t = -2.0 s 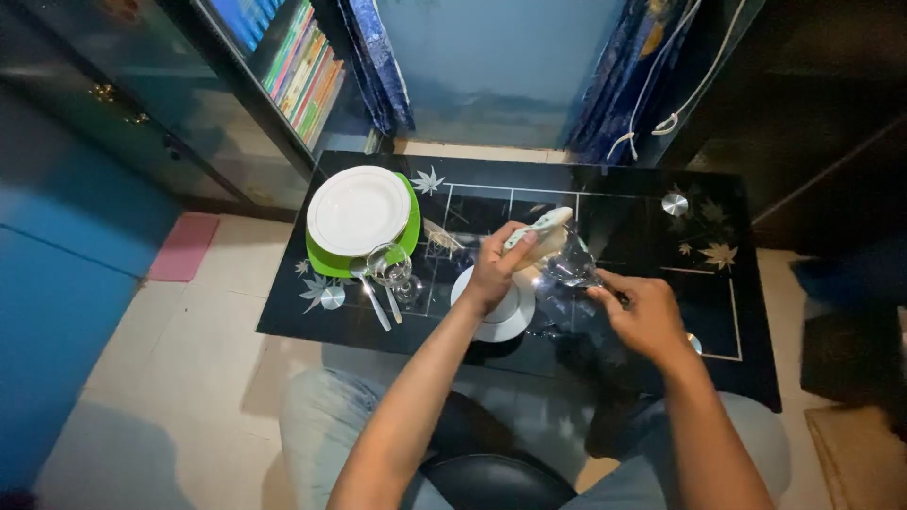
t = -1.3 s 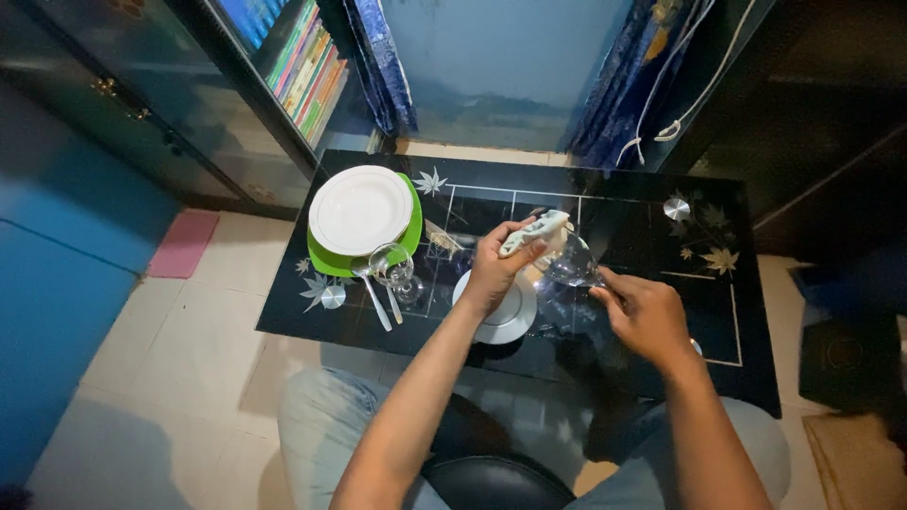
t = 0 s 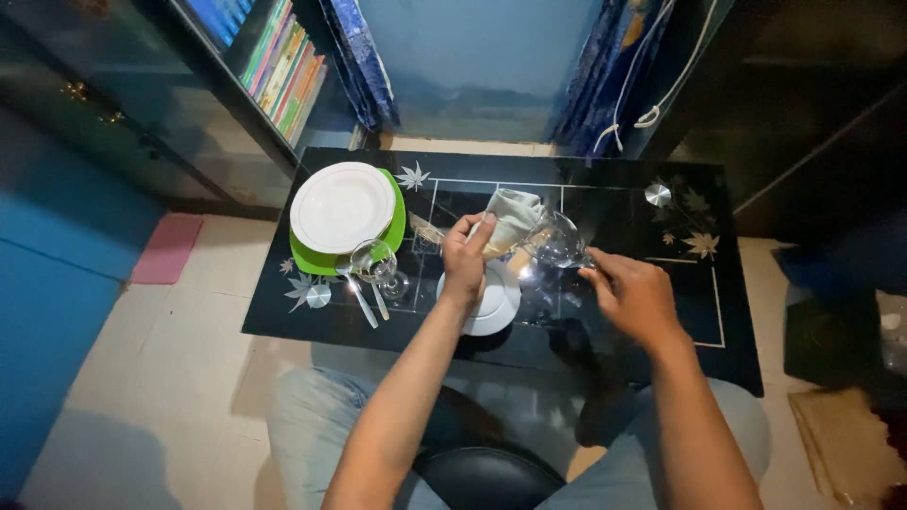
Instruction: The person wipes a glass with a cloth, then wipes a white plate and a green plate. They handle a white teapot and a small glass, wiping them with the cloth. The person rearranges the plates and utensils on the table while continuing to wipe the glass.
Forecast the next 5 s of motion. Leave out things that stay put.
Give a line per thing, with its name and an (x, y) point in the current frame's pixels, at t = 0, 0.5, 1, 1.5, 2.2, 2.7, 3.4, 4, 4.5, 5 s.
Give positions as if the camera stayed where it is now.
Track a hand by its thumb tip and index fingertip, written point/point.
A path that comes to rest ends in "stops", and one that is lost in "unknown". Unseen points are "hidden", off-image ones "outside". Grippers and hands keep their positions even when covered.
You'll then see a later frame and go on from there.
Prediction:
large clear wine glass: (558, 245) (626, 218) (549, 271) (581, 268) (573, 268) (559, 276) (563, 287) (572, 285) (575, 282) (560, 281)
pale grey-green cloth: (512, 220) (515, 222) (557, 218) (542, 238) (528, 231) (537, 238) (540, 277) (555, 276) (560, 273) (548, 264)
left hand: (495, 214)/(495, 221) (493, 214)/(492, 221) (529, 224)/(530, 238) (519, 237)/(518, 248) (501, 232)/(499, 230) (543, 255)/(526, 217) (548, 296)/(554, 283) (560, 292)/(548, 269) (560, 284)/(556, 247) (563, 311)/(506, 228)
right hand: (585, 273)/(586, 253) (610, 256)/(613, 247) (545, 311)/(546, 296) (557, 304)/(563, 285) (551, 296)/(567, 267) (540, 303)/(563, 263) (547, 320)/(571, 264) (552, 310)/(578, 256) (553, 302)/(581, 251) (541, 310)/(561, 257)

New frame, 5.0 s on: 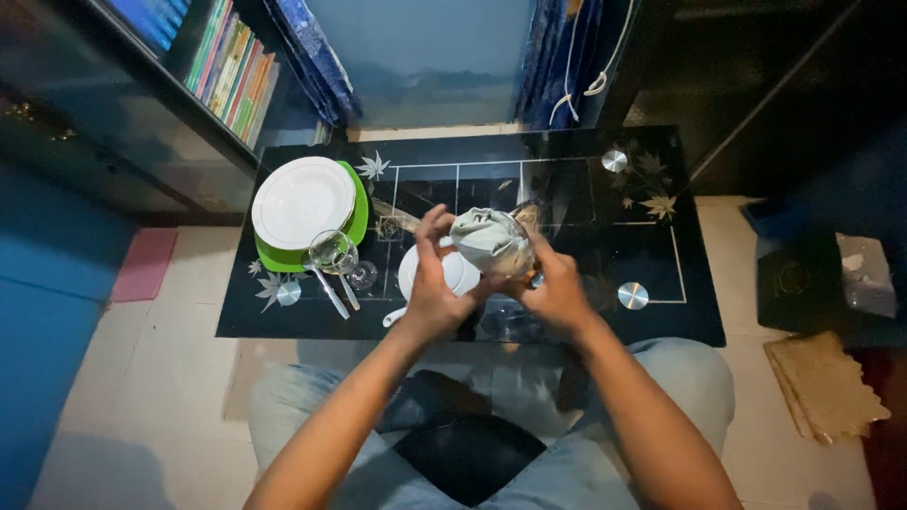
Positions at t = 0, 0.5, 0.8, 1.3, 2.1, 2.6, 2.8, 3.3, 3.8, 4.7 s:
large clear wine glass: (502, 255) (451, 280) (442, 315) (400, 364) (367, 366) (365, 350) (362, 342) (372, 340) (358, 338) (323, 316)
pale grey-green cloth: (489, 239) (448, 263) (458, 293) (416, 356) (377, 363) (381, 345) (380, 335) (378, 337) (369, 335) (330, 313)
left hand: (504, 284)/(442, 207) (489, 302)/(460, 245) (485, 340)/(452, 283) (410, 390)/(406, 333) (370, 365)/(377, 333) (365, 351)/(366, 319) (357, 333)/(362, 312) (368, 343)/(372, 306) (364, 360)/(357, 311) (354, 343)/(321, 310)
right hand: (488, 285)/(505, 231) (499, 293)/(492, 241) (497, 319)/(510, 256) (445, 360)/(428, 337) (378, 356)/(398, 375) (408, 336)/(385, 325) (401, 327)/(381, 315) (390, 344)/(385, 310) (405, 333)/(376, 320) (370, 322)/(338, 308)

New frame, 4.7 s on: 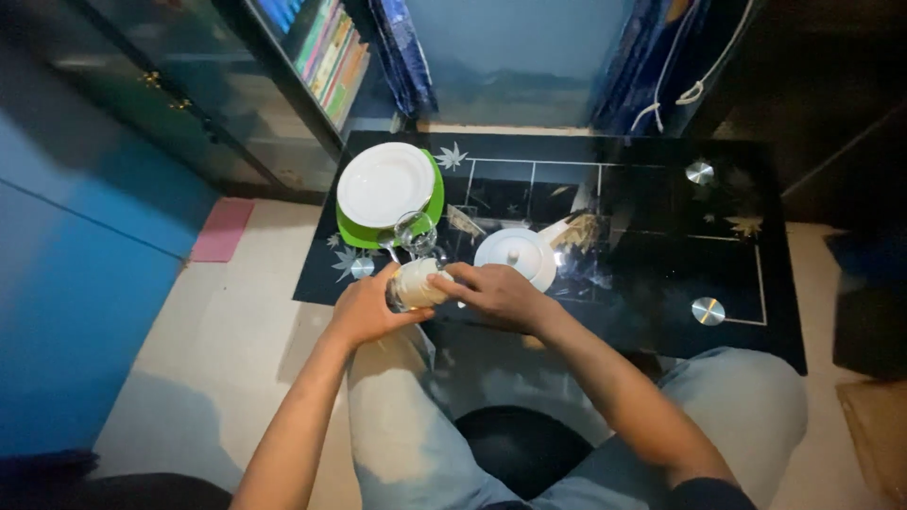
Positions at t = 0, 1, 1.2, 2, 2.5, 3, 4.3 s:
large clear wine glass: (412, 286) (415, 294) (419, 291) (414, 284) (430, 292) stops
pale grey-green cloth: (421, 283) (422, 289) (426, 287) (421, 279) (434, 289) stops
right hand: (455, 297)/(430, 280) (442, 302)/(443, 282) (456, 289)/(432, 274) (444, 293)/(441, 258) (458, 288)/(450, 276) (455, 281)/(461, 280) (456, 294)/(460, 284)

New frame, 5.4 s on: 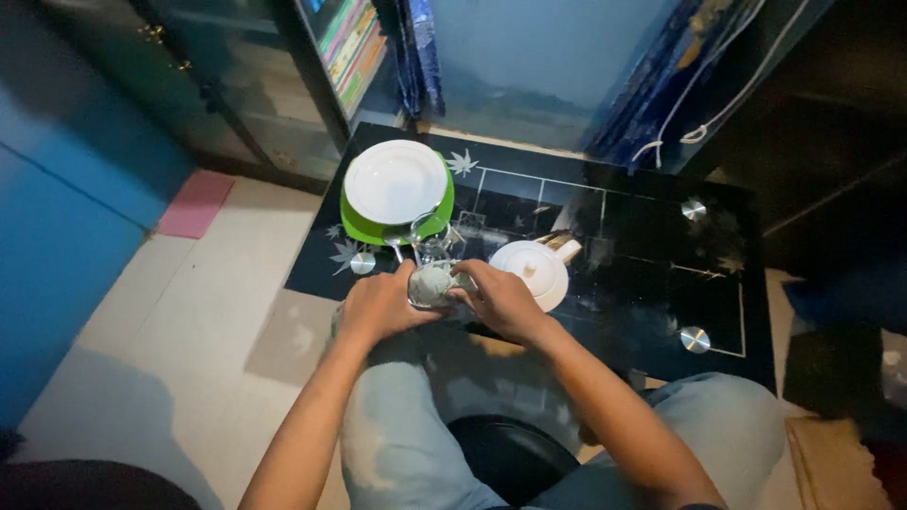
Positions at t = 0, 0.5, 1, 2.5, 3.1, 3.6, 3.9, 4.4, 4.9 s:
large clear wine glass: (429, 286) (413, 293) (398, 268) (441, 213) (406, 205) (398, 248) (399, 243) (395, 213) (412, 173)
pale grey-green cloth: (434, 283) (416, 290) (401, 270) (446, 208) (411, 206) (405, 248) (403, 243) (397, 209) (416, 173)
left hand: (442, 314)/(416, 284) (425, 320)/(393, 289) (407, 296)/(376, 267) (449, 243)/(417, 204) (411, 239)/(380, 197) (404, 285)/(376, 243) (410, 277)/(377, 235) (399, 245)/(373, 205) (417, 203)/(392, 167)
right hand: (456, 292)/(453, 274) (444, 301)/(433, 280) (431, 278)/(423, 256) (471, 219)/(467, 199) (431, 217)/(432, 202) (420, 259)/(425, 239) (418, 248)/(420, 232) (419, 217)/(414, 196) (439, 179)/(435, 165)

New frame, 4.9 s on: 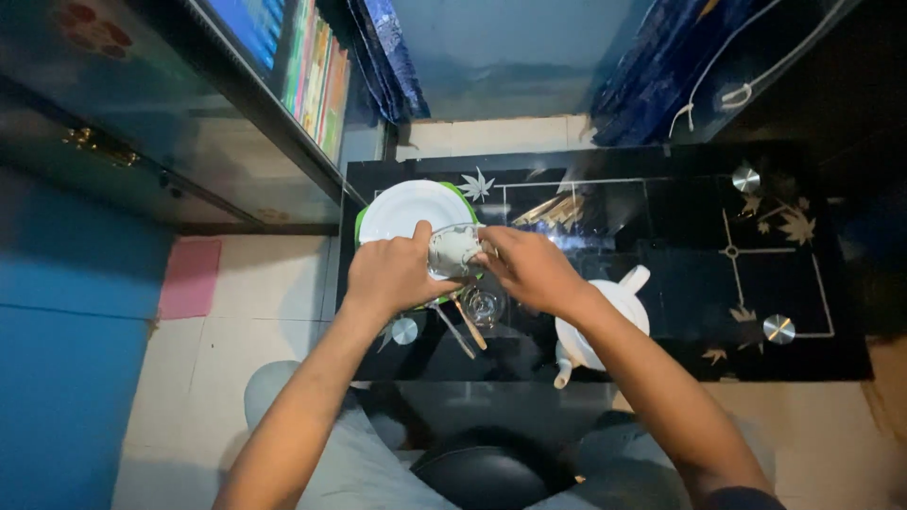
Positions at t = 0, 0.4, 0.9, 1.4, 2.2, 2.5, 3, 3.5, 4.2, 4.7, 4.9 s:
large clear wine glass: (451, 252) (442, 318) (407, 322) (376, 301) (366, 301) (378, 310) (386, 297) (379, 297) stops
pale grey-green cloth: (455, 251) (447, 312) (408, 330) (385, 297) (364, 305) (381, 311) (379, 306) (377, 299) (378, 293) (374, 296) (367, 300)
left hand: (468, 289)/(423, 249) (467, 353)/(411, 313) (427, 354)/(385, 315) (399, 321)/(356, 293) (388, 329)/(351, 291) (397, 335)/(362, 301) (403, 323)/(371, 287) (398, 322)/(363, 286) (400, 311)/(365, 279) stops
right hand: (485, 253)/(473, 235) (467, 321)/(466, 293) (433, 342)/(419, 315) (395, 297)/(407, 299) (394, 319)/(374, 294) (395, 319)/(406, 323) (395, 313)/(393, 297) (403, 311)/(400, 297) (386, 301)/(395, 279) (391, 301)/(388, 274) (385, 319)/(377, 282)

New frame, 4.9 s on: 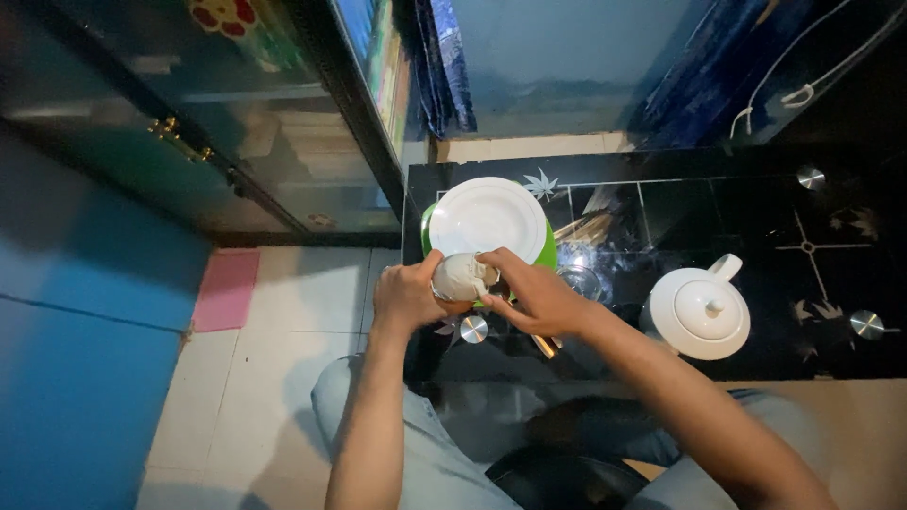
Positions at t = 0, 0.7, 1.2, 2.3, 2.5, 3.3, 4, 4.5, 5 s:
large clear wine glass: (458, 278) (461, 282) (479, 292) (493, 309) (492, 309) (488, 301) (494, 306) (495, 298) (489, 294)
pale grey-green cloth: (462, 276) (466, 281) (485, 292) (500, 307) (499, 308) (498, 299) (501, 306) (505, 297) (501, 292)
left hand: (478, 302)/(442, 269) (479, 307)/(445, 275) (493, 316)/(460, 283) (498, 325)/(481, 294) (497, 329)/(479, 294) (501, 320)/(473, 284) (497, 321)/(478, 291) (497, 311)/(476, 284) (498, 312)/(470, 280)
right hand: (481, 296)/(472, 259) (476, 274)/(495, 304) (513, 315)/(511, 278) (528, 315)/(533, 305) (525, 314)/(535, 317) (538, 312)/(517, 294) (528, 322)/(528, 311) (520, 311)/(526, 311) (531, 311)/(514, 287)

